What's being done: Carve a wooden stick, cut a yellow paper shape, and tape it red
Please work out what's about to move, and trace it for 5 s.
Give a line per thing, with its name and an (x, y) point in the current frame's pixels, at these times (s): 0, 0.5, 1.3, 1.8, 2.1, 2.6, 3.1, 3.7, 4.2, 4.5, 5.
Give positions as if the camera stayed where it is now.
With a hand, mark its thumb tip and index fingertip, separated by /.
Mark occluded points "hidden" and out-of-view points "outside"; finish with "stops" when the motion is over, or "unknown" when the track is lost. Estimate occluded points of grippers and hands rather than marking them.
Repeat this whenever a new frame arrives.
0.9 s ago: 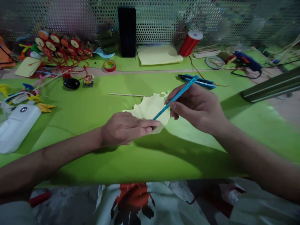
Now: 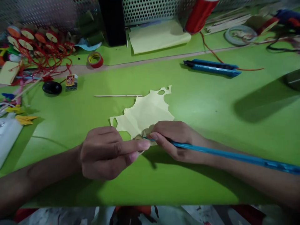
blue pen: (220, 154) (222, 149) (220, 153) (218, 161) (219, 151) (216, 134) (214, 135) (181, 103) (148, 92) (134, 91) (115, 92)
scalloped yellow paper scrap: (146, 114) (144, 117) (140, 120) (139, 121) (139, 121) (138, 121) (137, 122) (127, 123) (121, 124) (144, 136) (144, 129)
left hand: (130, 151)/(150, 156) (131, 152)/(144, 161) (134, 152)/(133, 158) (134, 150)/(136, 154) (134, 148)/(135, 153) (132, 149)/(136, 154) (129, 154)/(135, 156) (128, 154)/(139, 155) (130, 156)/(140, 153) (132, 156)/(137, 153) (132, 153)/(140, 152)
right hand: (151, 136)/(159, 145) (151, 139)/(162, 148) (150, 146)/(156, 152) (149, 148)/(153, 151) (151, 145)/(156, 149) (151, 135)/(159, 142) (148, 134)/(159, 140) (135, 128)/(149, 131) (126, 128)/(140, 130) (122, 131)/(134, 131) (123, 134)/(128, 132)

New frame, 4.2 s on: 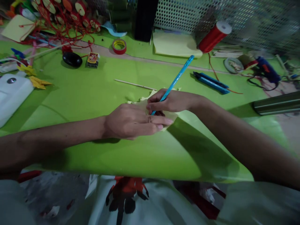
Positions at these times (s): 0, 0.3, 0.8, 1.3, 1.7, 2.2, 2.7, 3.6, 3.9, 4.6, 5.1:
blue pen: (173, 84) (161, 81) (141, 78) (192, 202) (157, 177) (140, 176) (137, 176) (148, 178) (153, 182) (179, 180) (198, 168)
scalloped yellow paper scrap: (149, 104) (170, 114) (168, 110) (158, 107) (158, 108) (160, 109) stops
left hand: (156, 128)/(158, 130) (157, 128)/(159, 128) (155, 127)/(157, 130) (150, 125)/(159, 128) (151, 124)/(159, 129) (155, 126)/(160, 129) (155, 126)/(161, 129) (149, 122)/(164, 128) (150, 123)/(163, 129) (155, 127)/(162, 130) (151, 123)/(161, 130)
right hand: (144, 111)/(154, 116) (139, 113)/(149, 116) (137, 117)/(143, 116) (163, 180)/(164, 161) (148, 147)/(148, 149) (148, 148)/(143, 157) (146, 149)/(141, 156) (154, 151)/(147, 158) (155, 152)/(149, 161) (161, 153)/(162, 155) (173, 149)/(169, 149)

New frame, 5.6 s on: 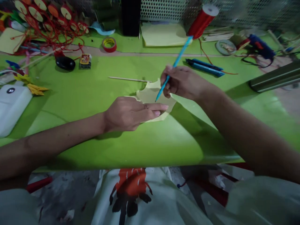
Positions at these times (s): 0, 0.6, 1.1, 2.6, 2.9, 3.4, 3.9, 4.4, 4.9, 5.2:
blue pen: (174, 67) (147, 78) (145, 79) (212, 131) (209, 127) (205, 125) (208, 114) (200, 101) stops
scalloped yellow paper scrap: (153, 97) (162, 102) (163, 102) (153, 103) stops
blue utility knife: (205, 67) (205, 67) (205, 67) (205, 67) (205, 67) (205, 67) (205, 67) (205, 67) (199, 64) (198, 66)
left hand: (147, 114)/(159, 118) (150, 114)/(157, 117) (151, 114)/(158, 117) (156, 119)/(160, 115) (156, 123)/(161, 118) (156, 122)/(160, 117) (154, 112)/(158, 112) (109, 76)/(112, 70) (114, 86)/(120, 80) (115, 87)/(119, 84)
right hand: (159, 69)/(162, 83) (133, 93)/(145, 98) (132, 96)/(145, 100) (196, 129)/(186, 126) (195, 123)/(183, 120) (197, 120)/(181, 120) (197, 108)/(187, 100) (206, 94)/(192, 82) (197, 67)/(197, 62) (195, 70)/(198, 63)

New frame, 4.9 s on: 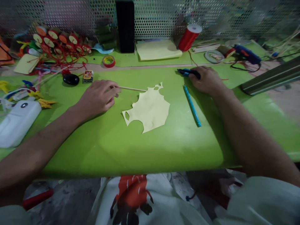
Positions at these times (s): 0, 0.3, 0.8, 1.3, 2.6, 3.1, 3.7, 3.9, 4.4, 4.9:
blue utility knife: (190, 73) (190, 75) (184, 82) (162, 106) (161, 106) (160, 109) (167, 118) (162, 130) (153, 133) (152, 134)
small flat box with red and yellow label: (88, 76) (88, 76) (88, 76) (87, 76) (138, 131) (141, 135) (146, 138) stops
left hand: (114, 97)/(119, 92) (114, 98)/(118, 94) (103, 85)/(107, 82) (95, 80)/(88, 71) (139, 141)/(139, 121) (139, 145)/(139, 128) (139, 143)/(140, 137) (140, 141)/(140, 138) stops
right hand: (189, 76)/(189, 71) (188, 78)/(190, 72) (179, 83)/(182, 78) (159, 107)/(154, 100) (162, 107)/(159, 105) (163, 109)/(158, 105) (162, 122)/(163, 117) (161, 136)/(165, 137) (158, 136)/(162, 141) (157, 138)/(160, 143)

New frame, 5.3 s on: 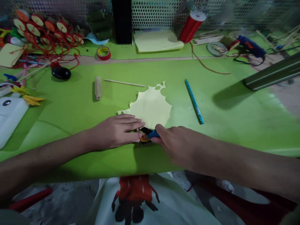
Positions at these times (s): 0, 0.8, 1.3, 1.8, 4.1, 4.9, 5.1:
scalloped yellow paper scrap: (150, 109) (151, 109) (151, 109) (151, 109) (146, 113) (153, 118) (151, 119)
blue utility knife: (152, 134) (156, 134) (159, 134) (168, 126) (153, 120) (160, 124) (157, 126)
left hand: (138, 139)/(137, 136) (138, 139)/(138, 137) (139, 139)/(138, 137) (138, 137)/(138, 136) (108, 173)/(117, 165) (139, 153)/(149, 141) (139, 153)/(149, 141)
right hand: (157, 139)/(161, 142) (161, 139)/(164, 138) (167, 137)/(167, 138) (168, 130)/(174, 131) (146, 136)/(149, 116) (163, 125)/(156, 124) (157, 128)/(153, 125)

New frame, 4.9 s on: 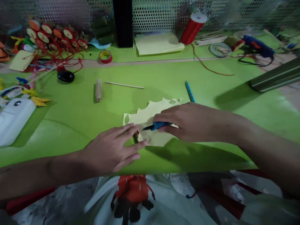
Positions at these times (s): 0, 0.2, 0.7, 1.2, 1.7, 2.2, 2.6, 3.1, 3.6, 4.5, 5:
scalloped yellow paper scrap: (151, 120) (149, 120) (148, 120) (147, 120) (147, 120) (147, 120) (148, 120) (148, 114) (145, 111) (147, 128) (150, 132)
blue utility knife: (157, 126) (154, 127) (152, 128) (150, 127) (150, 127) (150, 128) (152, 127) (151, 125) (149, 125) stops
left hand: (136, 154)/(146, 142) (136, 153)/(146, 142) (135, 153)/(145, 142) (135, 152)/(144, 142) (134, 151)/(145, 142) (133, 151)/(144, 142) (132, 150)/(144, 143) (133, 148)/(144, 139) (136, 147)/(142, 137) (132, 139)/(136, 129) (123, 134)/(137, 130)
right hand: (160, 126)/(154, 126) (155, 130)/(152, 127) (152, 129)/(151, 125) (151, 126)/(152, 123) (152, 127)/(153, 123) (153, 126)/(154, 122) (156, 126)/(156, 123) (153, 125)/(155, 121) (150, 125)/(152, 120) (149, 122)/(152, 118) (149, 122)/(150, 117)

